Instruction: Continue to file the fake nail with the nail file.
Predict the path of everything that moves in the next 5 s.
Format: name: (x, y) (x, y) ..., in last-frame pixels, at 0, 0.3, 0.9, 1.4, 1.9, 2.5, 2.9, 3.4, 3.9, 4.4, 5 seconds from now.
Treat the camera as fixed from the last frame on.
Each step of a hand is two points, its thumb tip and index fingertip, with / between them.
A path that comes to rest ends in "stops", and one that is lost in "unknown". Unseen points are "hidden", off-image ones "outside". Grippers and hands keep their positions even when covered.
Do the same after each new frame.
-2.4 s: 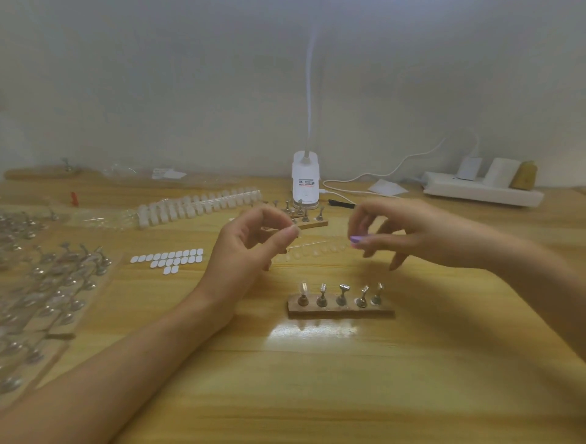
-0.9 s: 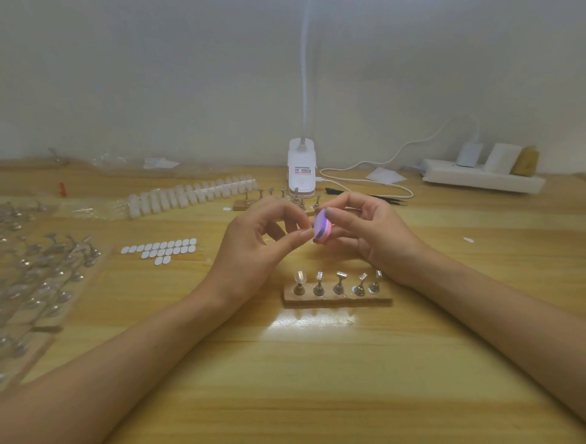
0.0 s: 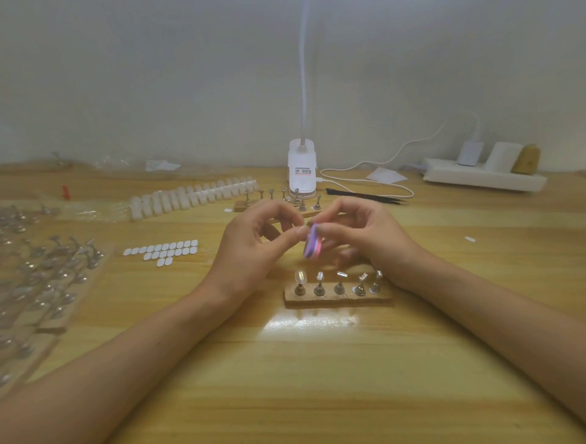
purple and pink nail buffer: (312, 241) (327, 216) (320, 227) (312, 240) (318, 225) (310, 242) (323, 216) (315, 226) (316, 227) (305, 247) (313, 231)
right hand: (321, 217)/(321, 216) (328, 205)/(329, 208) (326, 210)/(326, 212) (315, 223)/(315, 222) (324, 210)/(323, 210) (315, 227)/(317, 223) (328, 212)/(328, 208) (321, 218)/(325, 214) (323, 216)/(326, 213) (312, 232)/(316, 225) (318, 222)/(323, 216)

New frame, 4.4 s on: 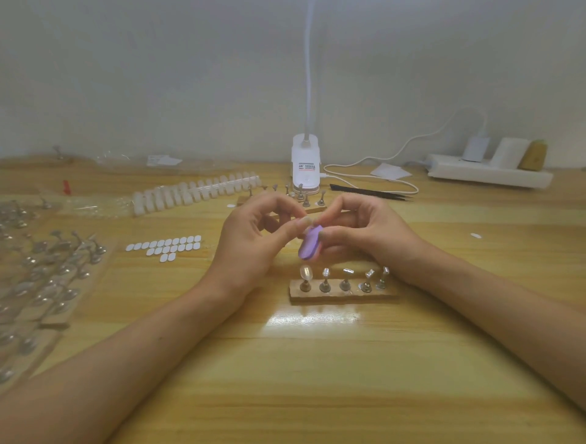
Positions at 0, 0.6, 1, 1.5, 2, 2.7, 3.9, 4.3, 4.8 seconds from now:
purple and pink nail buffer: (310, 243) (318, 226) (326, 213) (328, 208) (319, 224) (324, 228) (324, 223) (321, 227) (348, 196)
clear fake nail: (311, 217) (312, 219) (312, 218) (312, 217) (308, 214) (315, 222) (314, 222) (313, 218) (321, 226)
right hand: (317, 227)/(321, 220) (323, 218)/(328, 212) (332, 211)/(335, 206) (335, 209)/(339, 205) (326, 215)/(330, 210) (324, 209)/(325, 214) (329, 214)/(332, 209) (328, 215)/(330, 209) (361, 190)/(357, 184)

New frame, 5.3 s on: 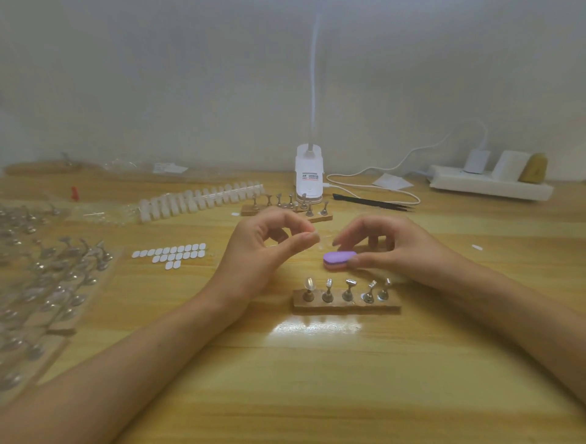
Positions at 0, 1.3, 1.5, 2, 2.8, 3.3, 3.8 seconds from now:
clear fake nail: (320, 238) (329, 281) stops
clear strip of fake nails: hidden (251, 252) (251, 252) (251, 252) (251, 252) (251, 252) (311, 241)
left hand: (321, 235)/(316, 238) (333, 292)/(332, 250) (340, 291)/(332, 251) (340, 290)/(333, 250) (337, 293)/(333, 248) (286, 238)/(306, 225) (291, 249)/(306, 239)
right hand: (343, 263)/(337, 249) (327, 297)/(332, 277) (325, 294)/(334, 279) (321, 295)/(332, 282) (322, 268)/(337, 272) (337, 230)/(327, 218) (333, 233)/(335, 229)

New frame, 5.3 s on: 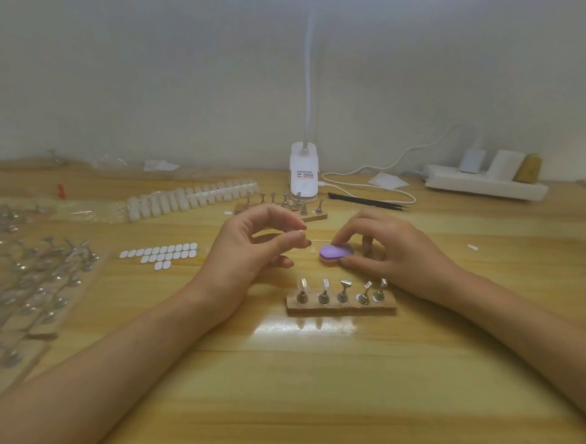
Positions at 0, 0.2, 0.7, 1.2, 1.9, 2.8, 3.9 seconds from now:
purple and pink nail buffer: (336, 254) (338, 241) (320, 255) (329, 236) (335, 230) (345, 221) (351, 227)
clear fake nail: (307, 238) (309, 239) (314, 243) (320, 243) (323, 243) (334, 218) (339, 233)
left hand: (308, 235)/(305, 228) (311, 236)/(309, 224) (315, 245)/(316, 227) (320, 245)/(316, 235) (319, 244)/(323, 233) (334, 222)/(329, 212) (339, 236)/(333, 227)
right hand: (339, 258)/(336, 248) (340, 248)/(339, 235) (322, 245)/(314, 226) (330, 225)/(335, 226) (335, 222)/(340, 222) (350, 207)/(339, 210) (350, 208)/(355, 215)

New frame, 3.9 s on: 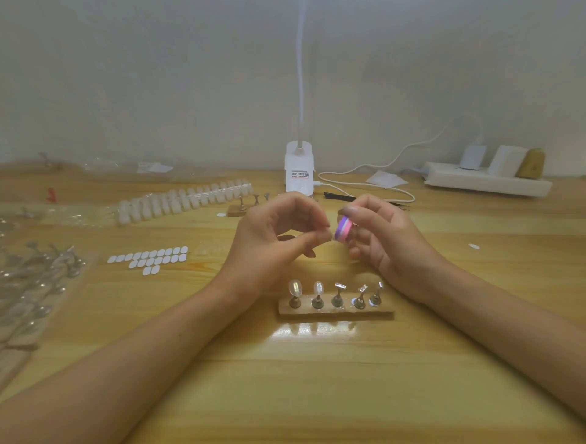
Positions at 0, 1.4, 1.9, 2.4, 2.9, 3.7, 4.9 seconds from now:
purple and pink nail buffer: (344, 228) (348, 229) (343, 239) (341, 243) (344, 240) (350, 220) (343, 228)

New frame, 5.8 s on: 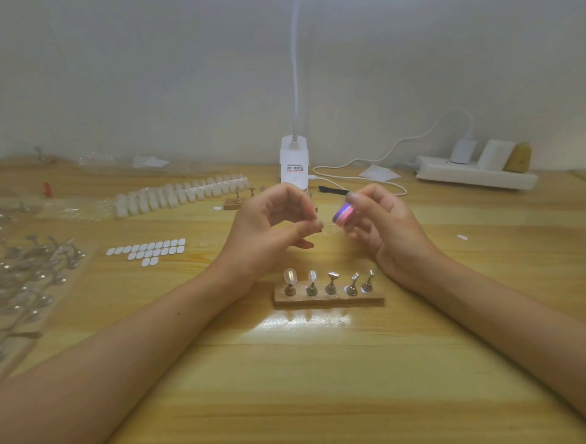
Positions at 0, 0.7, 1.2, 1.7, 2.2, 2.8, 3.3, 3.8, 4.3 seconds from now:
purple and pink nail buffer: (343, 214) (343, 215) (343, 216) (344, 222) (335, 229) (343, 217) (346, 211) (345, 212) (334, 231)
right hand: (344, 196)/(350, 204) (340, 197)/(349, 206) (340, 196)/(351, 207) (336, 199)/(349, 212) (332, 201)/(342, 212) (338, 197)/(347, 208) (344, 192)/(350, 201) (344, 193)/(350, 202) (336, 208)/(336, 213)

